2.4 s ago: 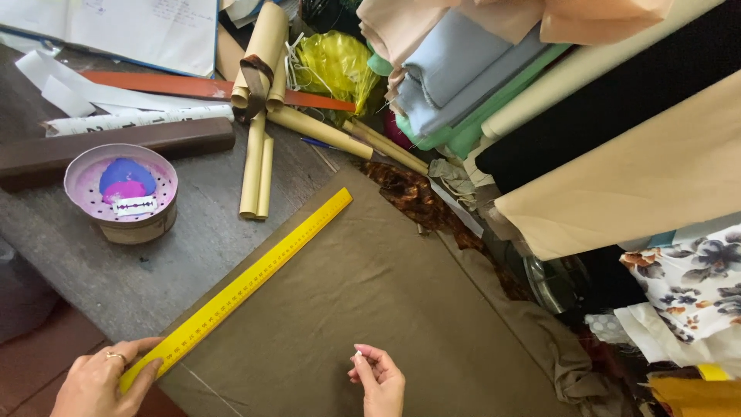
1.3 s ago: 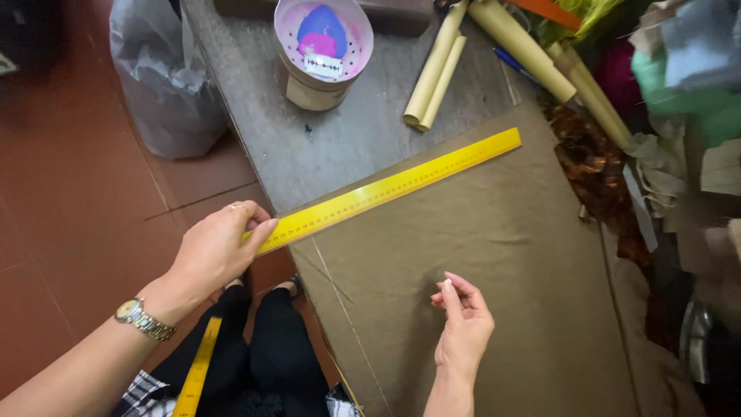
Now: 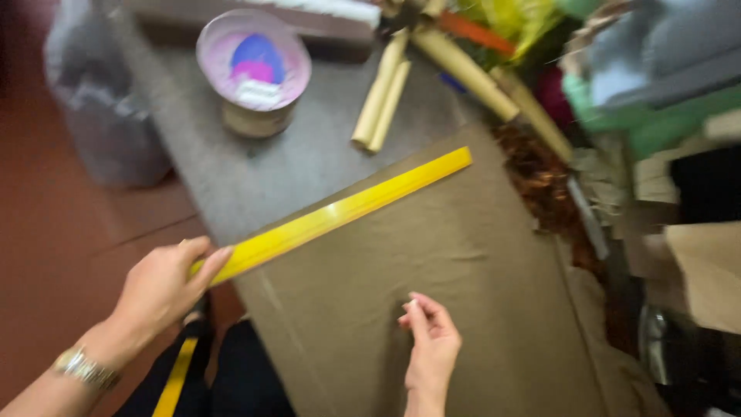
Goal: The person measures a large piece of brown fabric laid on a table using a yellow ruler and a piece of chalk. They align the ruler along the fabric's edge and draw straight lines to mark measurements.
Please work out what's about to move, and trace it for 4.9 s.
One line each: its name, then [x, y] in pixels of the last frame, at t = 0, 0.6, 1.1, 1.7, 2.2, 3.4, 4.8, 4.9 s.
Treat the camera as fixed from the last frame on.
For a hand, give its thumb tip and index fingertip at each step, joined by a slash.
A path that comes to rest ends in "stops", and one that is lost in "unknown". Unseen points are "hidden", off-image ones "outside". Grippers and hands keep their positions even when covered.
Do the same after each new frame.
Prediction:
yellow ruler: [331, 217] [337, 191] [331, 202] [330, 210] [321, 215] [330, 208] stops
small white chalk piece: [413, 301] [410, 305] [408, 302] [408, 302] [405, 300] [398, 294] stops
left hand: [228, 257]/[201, 276] [210, 239]/[203, 263] [215, 244]/[210, 266] [220, 247]/[213, 267] [213, 253]/[194, 269] [222, 251]/[217, 263] stops
right hand: [412, 307]/[415, 296] [410, 307]/[411, 299] [407, 304]/[408, 295] [407, 303]/[408, 297] [403, 304]/[405, 295] [400, 298]/[400, 294] stops

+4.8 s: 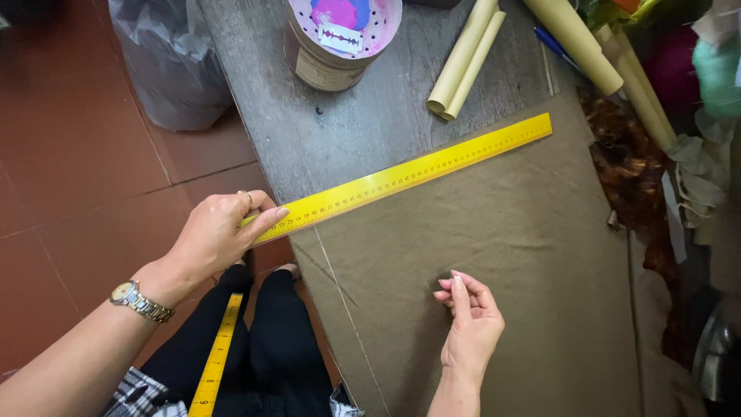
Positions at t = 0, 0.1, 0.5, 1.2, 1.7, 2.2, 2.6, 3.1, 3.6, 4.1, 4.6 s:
yellow ruler: [396, 178] [396, 179] [396, 179] [397, 179] [360, 186] [361, 184] [385, 181] [392, 179] [394, 178] stops
left hand: [284, 213]/[279, 221] [285, 214]/[279, 221] [284, 211]/[274, 221] [283, 215]/[274, 220] [255, 227]/[263, 209] [264, 207]/[257, 221] [278, 215]/[250, 224] [285, 213]/[275, 223] [284, 211]/[268, 226] [288, 212]/[272, 227] [290, 215]/[268, 232]

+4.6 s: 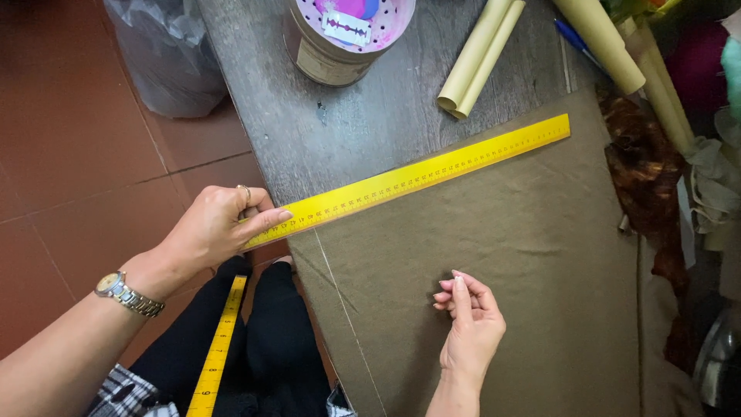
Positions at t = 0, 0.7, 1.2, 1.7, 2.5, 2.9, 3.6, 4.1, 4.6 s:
yellow ruler: [404, 180] [406, 180] [408, 177] [408, 176] [408, 174] [408, 174] [413, 171] stops
small white chalk piece: [457, 277] [472, 250] [487, 161] [475, 163] [477, 162] [477, 161] [481, 157] [482, 155] [479, 161]
left hand: [289, 218]/[266, 235] [292, 216]/[273, 228] [292, 214]/[274, 223] [291, 211]/[274, 221] [290, 211]/[272, 222] [290, 210]/[271, 221] [292, 213]/[272, 221] [289, 210]/[266, 216] [288, 215]/[273, 193]
right hand: [459, 280]/[456, 275] [472, 253]/[473, 247] [489, 163]/[487, 159] [476, 165]/[475, 164] stops

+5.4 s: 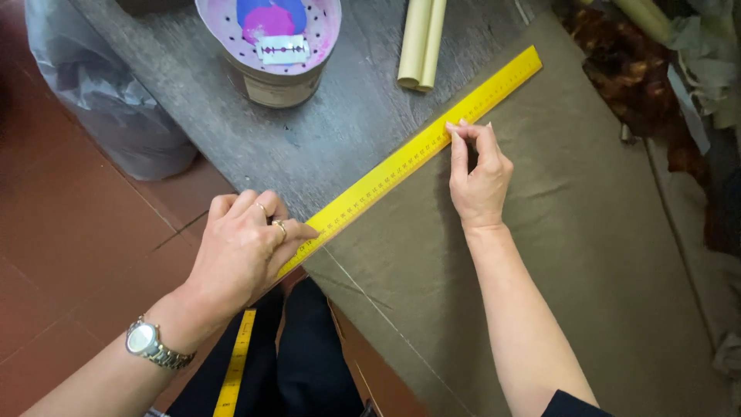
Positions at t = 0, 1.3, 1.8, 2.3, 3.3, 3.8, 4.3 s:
yellow ruler: [405, 161] [415, 170] [450, 132] [463, 125] stops
small white chalk piece: [454, 131] hidden hidden [555, 81] [532, 48] [537, 59] [539, 52]
left hand: [300, 244]/[306, 242] [445, 117]/[441, 113] [464, 114]/[509, 81] [501, 84]/[524, 79] [509, 65]/[523, 70] stops
right hand: [454, 135]/[454, 134] [463, 135]/[459, 133] [470, 133]/[472, 126] [554, 81]/[550, 86] [534, 52]/[533, 50] [539, 59]/[538, 58] [541, 57]/[540, 57]

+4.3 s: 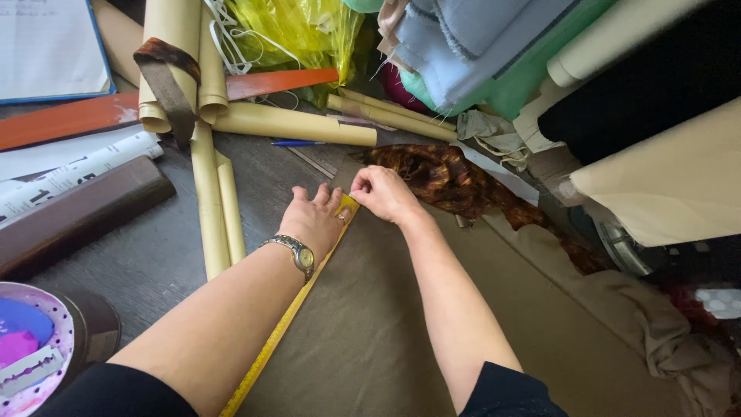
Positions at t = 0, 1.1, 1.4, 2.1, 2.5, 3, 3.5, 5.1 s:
yellow ruler: [294, 305] [293, 305] [292, 303] [279, 331] [234, 416] [234, 416] outside [343, 400]
small white chalk piece: [352, 193] [351, 190] [345, 187] [468, 370] outside outside outside outside
left hand: [326, 224]/[346, 217] [322, 225]/[347, 216] [324, 223]/[345, 217] [301, 272]/[350, 210] [297, 304]/[312, 247] outside outside outside
right hand: [355, 197]/[356, 196] [354, 192]/[354, 192] [349, 188]/[349, 189] [471, 370]/[473, 375] outside outside outside outside

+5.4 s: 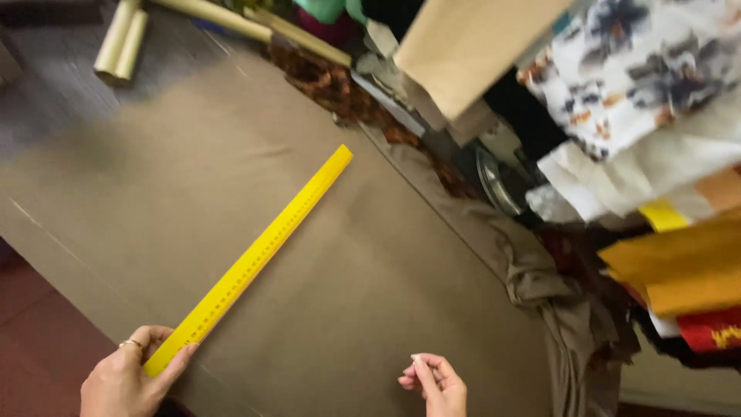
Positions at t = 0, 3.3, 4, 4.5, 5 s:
yellow ruler: [251, 259] [345, 156] [276, 293] [284, 321] [292, 328]
small white chalk piece: [416, 358] hidden hidden [450, 413] [440, 404]
left hand: [190, 349]/[171, 344] [365, 238]/[361, 237] [197, 373]/[188, 363] [200, 401]/[183, 401] [204, 410]/outside

